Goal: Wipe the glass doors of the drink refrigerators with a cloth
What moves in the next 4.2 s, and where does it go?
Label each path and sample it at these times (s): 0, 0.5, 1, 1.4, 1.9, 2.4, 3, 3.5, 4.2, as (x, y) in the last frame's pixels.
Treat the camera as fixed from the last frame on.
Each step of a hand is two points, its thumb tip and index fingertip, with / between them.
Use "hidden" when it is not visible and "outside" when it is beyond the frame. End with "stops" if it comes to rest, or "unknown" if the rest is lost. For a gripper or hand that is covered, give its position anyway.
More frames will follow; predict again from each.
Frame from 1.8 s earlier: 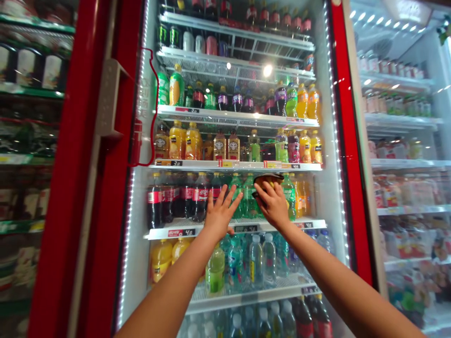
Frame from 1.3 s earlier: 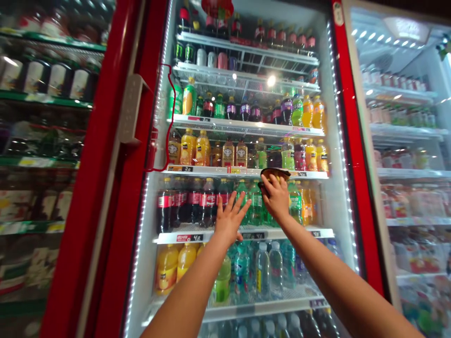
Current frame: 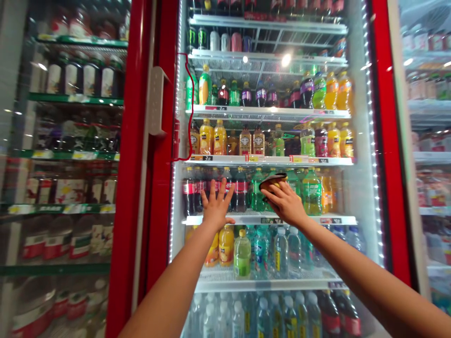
yellow and brown cleaning cloth: (275, 185) (257, 197) (243, 195) (226, 179) (209, 172) (184, 164) (172, 157) (172, 177) (189, 182)
left hand: (234, 223)/(234, 185) (230, 222)/(233, 189) (203, 230)/(203, 205) (203, 232)/(203, 206) (204, 234)/(203, 208) (182, 246)/(168, 209) (185, 246)/(172, 212) (184, 242)/(164, 214) (181, 241)/(158, 216)
right hand: (269, 200)/(261, 190) (253, 211)/(243, 202) (237, 209)/(227, 199) (217, 192)/(210, 182) (200, 185)/(194, 174) (176, 175)/(168, 168) (163, 174)/(154, 168) (164, 192)/(154, 186) (184, 200)/(176, 191)

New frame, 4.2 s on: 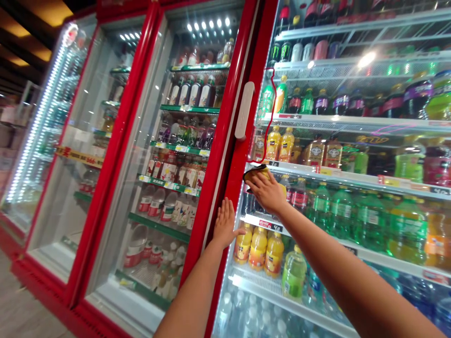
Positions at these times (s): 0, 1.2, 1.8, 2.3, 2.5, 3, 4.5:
yellow and brown cleaning cloth: (260, 177) (303, 211) (326, 211) (350, 213) (384, 200) (425, 208) outside
left hand: (241, 229)/(231, 201) (270, 230)/(271, 195) (294, 235)/(298, 197) (311, 236)/(318, 199) (317, 240)/(329, 205) (338, 244)/(357, 211) (374, 253)/(401, 217)
right hand: (254, 193)/(247, 183) (295, 224)/(287, 210) (318, 225)/(307, 211) (346, 231)/(331, 215) (369, 216)/(363, 199) (400, 222)/(398, 202) outside

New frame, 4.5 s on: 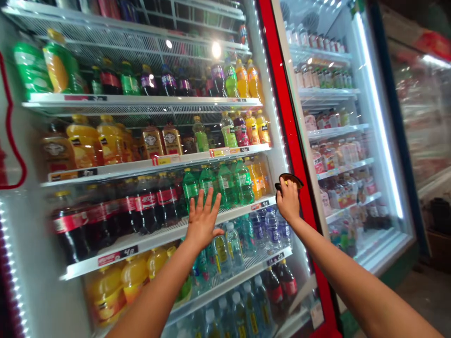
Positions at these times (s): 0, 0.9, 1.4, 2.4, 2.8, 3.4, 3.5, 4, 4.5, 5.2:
yellow and brown cleaning cloth: (289, 184) (304, 174) (293, 184) (263, 205) (257, 195) (246, 213) (253, 214) (240, 219) (229, 222) (204, 207)
right hand: (279, 191)/(280, 177) (293, 181)/(295, 170) (285, 196)/(282, 184) (259, 220)/(251, 210) (250, 211)/(245, 198) (243, 231)/(233, 221) (250, 232)/(240, 224) (235, 238)/(224, 227) (226, 241)/(213, 234) (196, 226)/(186, 214)

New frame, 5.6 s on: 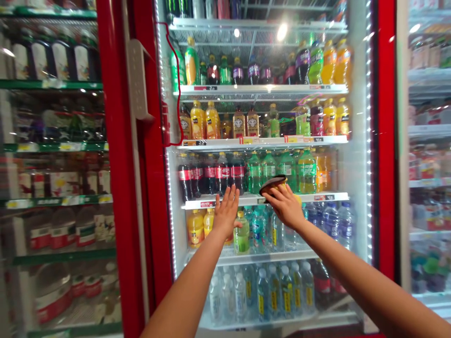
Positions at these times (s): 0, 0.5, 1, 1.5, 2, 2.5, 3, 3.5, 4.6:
yellow and brown cleaning cloth: (276, 188) (273, 192) (252, 203) (229, 206) (219, 209) (190, 202) (174, 208) (171, 210) (204, 201)
left hand: (239, 224)/(239, 190) (218, 235)/(217, 203) (208, 236)/(208, 202) unknown
right hand: (271, 202)/(261, 194) (270, 207)/(258, 199) (250, 216)/(240, 213) (227, 219)/(216, 212) (217, 225)/(209, 217) (182, 218)/(172, 208) (169, 221)/(156, 219) (167, 227)/(152, 224) (197, 216)/(188, 206)

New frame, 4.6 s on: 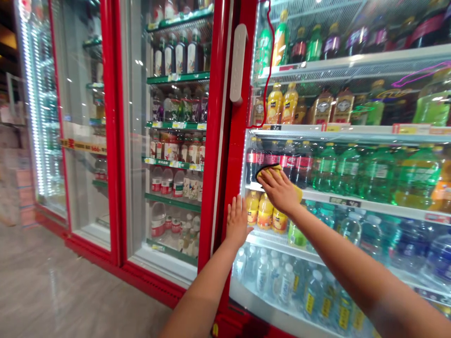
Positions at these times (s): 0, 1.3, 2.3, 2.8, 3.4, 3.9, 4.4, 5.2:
yellow and brown cleaning cloth: (273, 178) (309, 189) (372, 196) (400, 204) outside outside outside outside
left hand: (251, 229)/(245, 199) (274, 219)/(274, 190) (319, 226)/(327, 196) (349, 229)/(366, 199) (356, 239)/(364, 199) (359, 233)/(366, 197) stops
right hand: (265, 191)/(258, 180) (301, 201)/(292, 187) (361, 209)/(353, 193) (383, 215)/(381, 196) (435, 233)/(450, 214) outside outside outside

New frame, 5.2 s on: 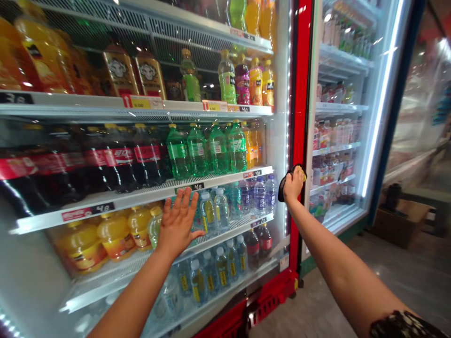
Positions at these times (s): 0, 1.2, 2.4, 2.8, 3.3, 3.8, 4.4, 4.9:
yellow and brown cleaning cloth: (293, 179) (280, 212) (254, 205) (259, 214) (254, 211) (235, 217) (206, 244) (197, 257)
left hand: (205, 230)/(196, 195) (205, 231)/(197, 196) (205, 237)/(198, 197) (205, 238)/(197, 197) (205, 240)/(197, 198) (206, 239)/(197, 199) (162, 295)/(155, 272) outside/(108, 330)
right hand: (289, 177)/(296, 167) (273, 216)/(275, 202) (246, 216)/(247, 201) (251, 225)/(249, 210) (246, 225)/(245, 211) (229, 232)/(222, 221) (203, 258)/(191, 250) (194, 271)/(181, 263)

